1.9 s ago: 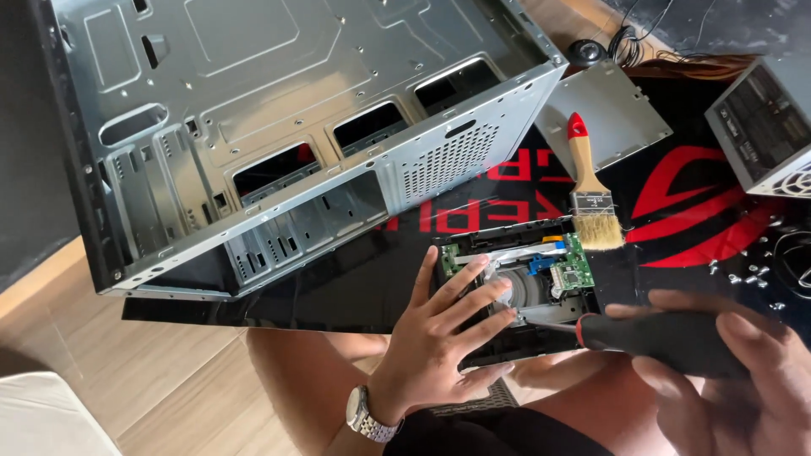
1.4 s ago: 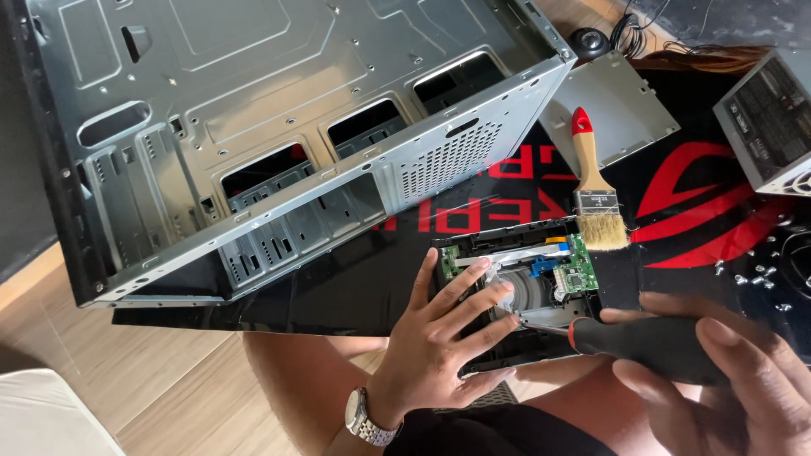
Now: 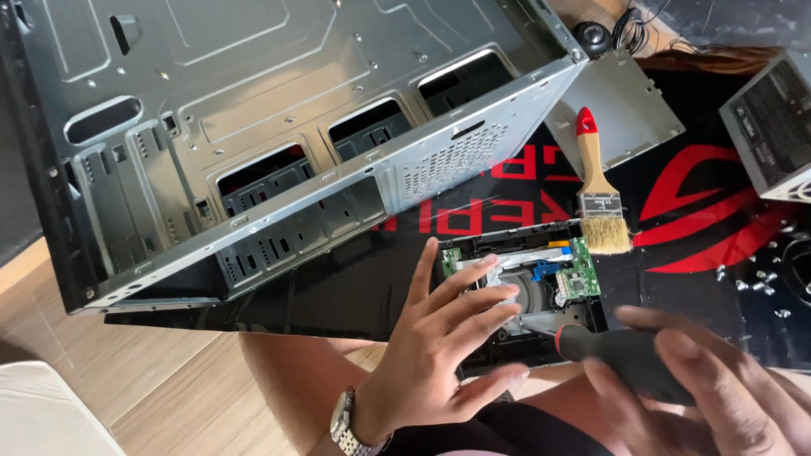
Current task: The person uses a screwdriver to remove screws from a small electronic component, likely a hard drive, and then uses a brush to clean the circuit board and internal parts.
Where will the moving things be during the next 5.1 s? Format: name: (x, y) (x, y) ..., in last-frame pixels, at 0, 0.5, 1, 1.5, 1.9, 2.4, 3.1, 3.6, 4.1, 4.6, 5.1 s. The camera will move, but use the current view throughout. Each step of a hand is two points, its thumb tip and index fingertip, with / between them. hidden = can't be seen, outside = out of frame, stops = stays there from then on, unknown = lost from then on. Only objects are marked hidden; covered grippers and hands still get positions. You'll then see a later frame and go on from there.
black-handled screwdriver with red collar: (615, 355) (618, 373) (618, 361) (623, 365) (617, 352) (620, 370) (620, 341) (627, 336) (638, 353) (630, 346) (636, 351)
left hand: (529, 372)/(525, 315) (581, 381)/(600, 347) (611, 388)/(600, 345) (611, 381)/(594, 344) (603, 376)/(600, 335) (610, 374)/(592, 337) (609, 356)/(598, 330) (610, 350)/(591, 332) (593, 362)/(599, 335) (603, 365)/(602, 335) (600, 364)/(611, 336)
right hand: (597, 360)/(681, 320) (569, 416)/(607, 354) (622, 431)/(614, 340) (595, 422)/(621, 340) (620, 415)/(610, 337) (636, 426)/(616, 340) (621, 387)/(622, 320) (619, 387)/(650, 327) (644, 415)/(649, 348) (641, 400)/(631, 340) (653, 396)/(633, 333)

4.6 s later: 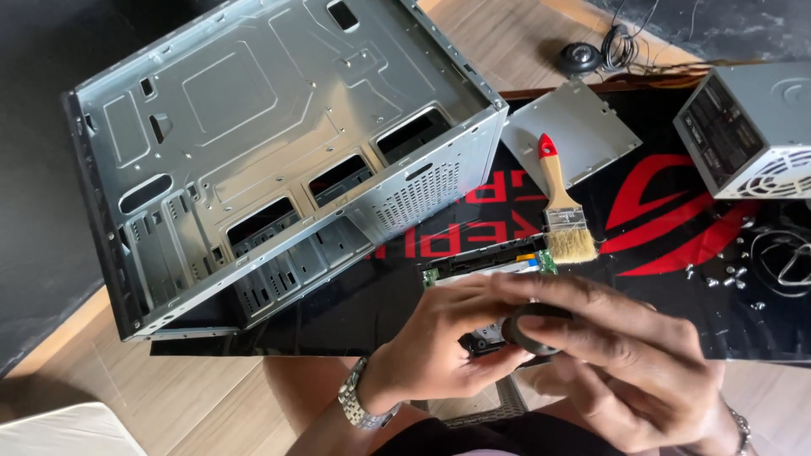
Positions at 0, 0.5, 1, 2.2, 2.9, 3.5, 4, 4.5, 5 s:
black-handled screwdriver with red collar: (532, 328) (530, 330) (524, 337) (395, 349) (406, 346) (404, 344) (405, 337) (408, 331) (404, 329)
left hand: (538, 351)/(533, 325) (534, 350)/(538, 325) (527, 357)/(522, 334) (433, 327)/(417, 325) (444, 325)/(428, 318) (446, 322)/(429, 313) (436, 314)/(425, 308) (437, 310)/(429, 305) (434, 310)/(432, 303)
right hand: (544, 371)/(530, 323) (544, 365)/(527, 316) (534, 369)/(527, 303) (496, 335)/(509, 343) (500, 335)/(508, 344) (501, 335)/(510, 342) (496, 340)/(510, 344) (496, 333)/(515, 351) (485, 339)/(517, 350)

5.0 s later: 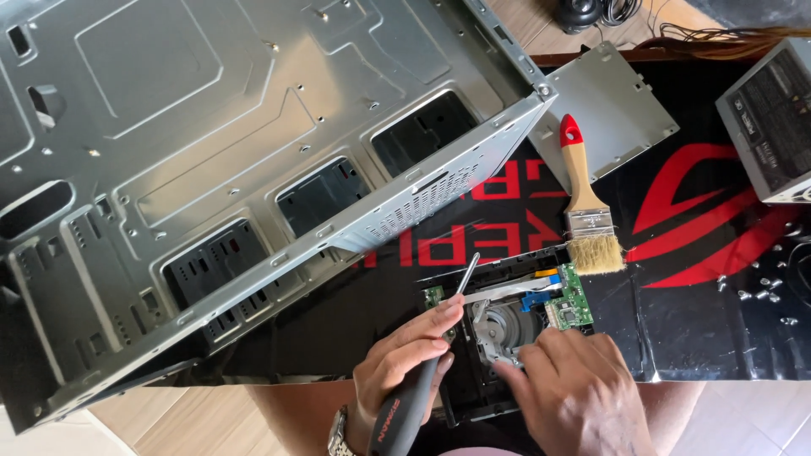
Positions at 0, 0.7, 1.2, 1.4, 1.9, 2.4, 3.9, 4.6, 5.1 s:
black-handled screwdriver with red collar: (413, 384) (413, 389) (413, 391) (413, 392) (413, 396) (413, 397) (397, 450) (554, 378) (541, 379)
left hand: (449, 357)/(446, 348) (449, 357)/(446, 350) (450, 356)/(445, 349) (451, 358)/(446, 350) (451, 358)/(447, 352) (453, 358)/(447, 355) (462, 399)/(458, 383) (500, 368)/(503, 353) (492, 362)/(494, 347)
right hand: (496, 363)/(531, 376) (505, 361)/(527, 371) (506, 367)/(520, 360) (510, 361)/(521, 368) (508, 363)/(525, 366) (509, 365)/(523, 359) (685, 353)/(690, 335) (518, 403)/(583, 345) (503, 393)/(569, 345)

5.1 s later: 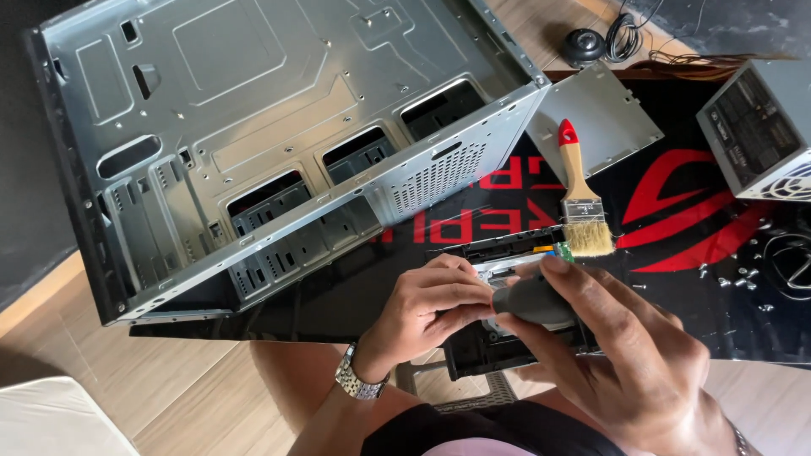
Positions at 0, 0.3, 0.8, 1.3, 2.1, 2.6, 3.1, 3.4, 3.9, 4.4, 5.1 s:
black-handled screwdriver with red collar: (532, 300) (533, 298) (514, 323) (518, 321) (515, 311) (521, 306) (513, 308) (519, 300) (535, 307) (525, 304) (520, 310)
left hand: (493, 315)/(495, 300) (493, 315)/(495, 300) (503, 336)/(509, 303) (534, 343)/(522, 303) (529, 325)/(511, 299) (532, 319)/(517, 285) (521, 317)/(513, 288) (532, 329)/(520, 273) (543, 325)/(529, 283) (547, 326)/(527, 294) (525, 336)/(519, 294)
right hand: (501, 321)/(555, 264) (494, 319)/(556, 261) (489, 360)/(499, 302) (498, 358)/(517, 300) (527, 353)/(518, 298) (512, 360)/(530, 287) (513, 346)/(534, 307) (519, 351)/(533, 292) (537, 346)/(551, 304) (505, 343)/(541, 283) (509, 355)/(520, 297)

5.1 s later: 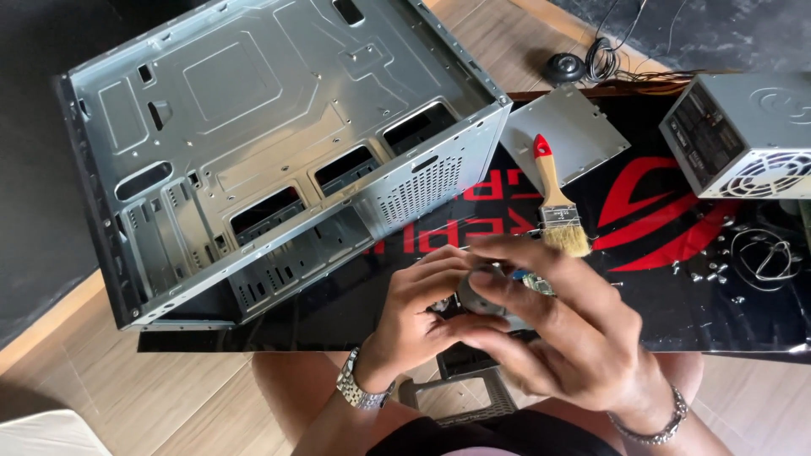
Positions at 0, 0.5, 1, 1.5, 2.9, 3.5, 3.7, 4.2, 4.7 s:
black-handled screwdriver with red collar: (482, 291) (484, 291) (481, 297) (343, 276) (350, 282) (356, 278) (353, 279) (350, 285) (353, 292)
left hand: (497, 323)/(492, 287) (496, 318)/(492, 285) (493, 324)/(488, 282) (377, 291)/(391, 266) (372, 295)/(393, 270) (381, 289)/(397, 266) (382, 290)/(397, 267) (381, 294)/(395, 269) (389, 294)/(398, 267)
right hand: (474, 331)/(481, 279) (474, 333)/(475, 279) (488, 334)/(473, 287) (475, 321)/(468, 299) (640, 289)/(639, 277) (646, 291)/(644, 290) (596, 296)/(595, 291) (490, 272)/(490, 266) (496, 303)/(494, 291)

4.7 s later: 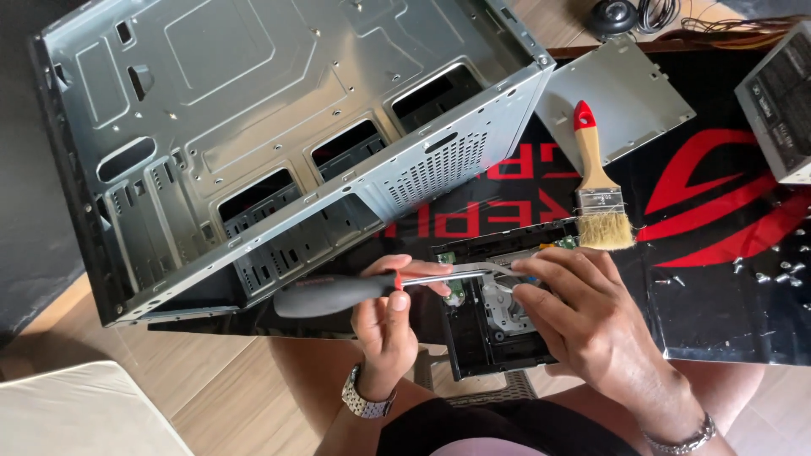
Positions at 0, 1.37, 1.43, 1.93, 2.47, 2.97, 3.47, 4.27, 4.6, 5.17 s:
black-handled screwdriver with red collar: (357, 290) (621, 378) (625, 378) (612, 378) (621, 381) (635, 388) (723, 383) (594, 280) (600, 273) (553, 265)
left hand: (398, 295)/(409, 262) (618, 285)/(621, 293) (612, 288)/(623, 287) (592, 290)/(618, 285) (611, 289)/(627, 291) (623, 311)/(628, 295) (503, 413)/(475, 255) (498, 381)/(499, 291) (497, 378)/(496, 291) (503, 381)/(490, 302)

